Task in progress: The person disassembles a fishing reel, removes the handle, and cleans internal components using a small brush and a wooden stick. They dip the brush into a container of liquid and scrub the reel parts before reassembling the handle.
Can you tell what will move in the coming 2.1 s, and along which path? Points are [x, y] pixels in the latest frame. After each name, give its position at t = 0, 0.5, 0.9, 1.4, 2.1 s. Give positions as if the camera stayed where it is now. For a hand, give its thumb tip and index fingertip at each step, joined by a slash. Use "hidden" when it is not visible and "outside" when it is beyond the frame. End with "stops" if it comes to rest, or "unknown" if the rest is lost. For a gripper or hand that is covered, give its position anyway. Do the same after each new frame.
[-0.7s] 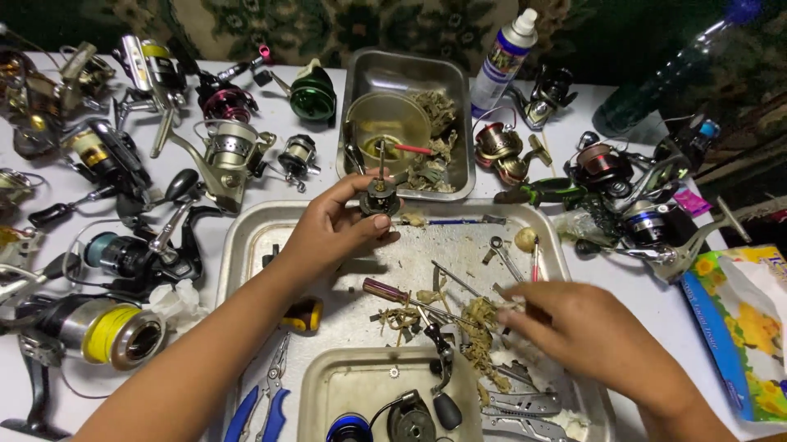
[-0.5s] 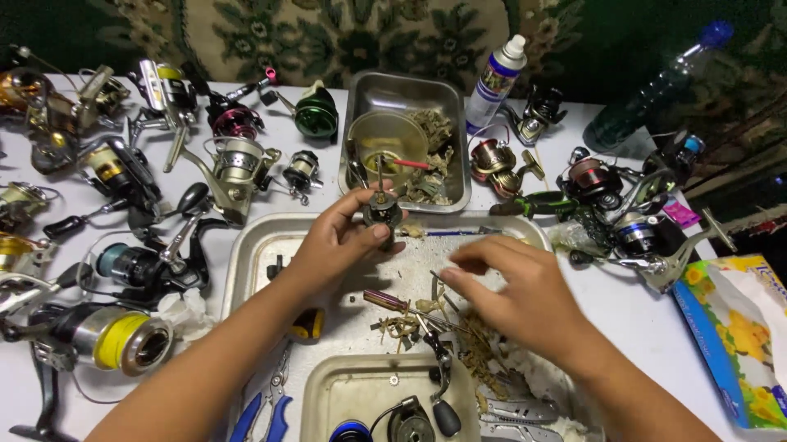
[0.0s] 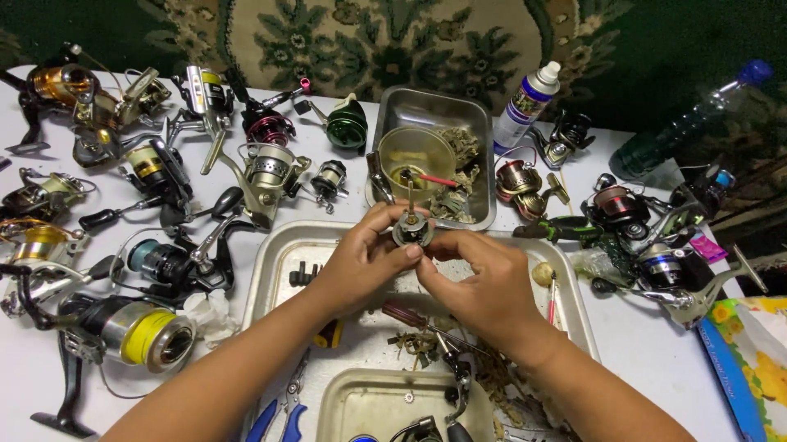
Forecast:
dark fishing reel body with exposed shaft: [409, 230] [413, 235] [413, 233] [409, 241] [416, 248]
left hand: [427, 256]/[432, 214] [424, 260]/[425, 221] [426, 258]/[430, 218] [417, 263]/[428, 217] [420, 272]/[431, 220]
right hand: [416, 256]/[424, 251] [425, 255]/[429, 263] [432, 255]/[431, 251] [482, 283]/[473, 249] [566, 298]/[556, 248]

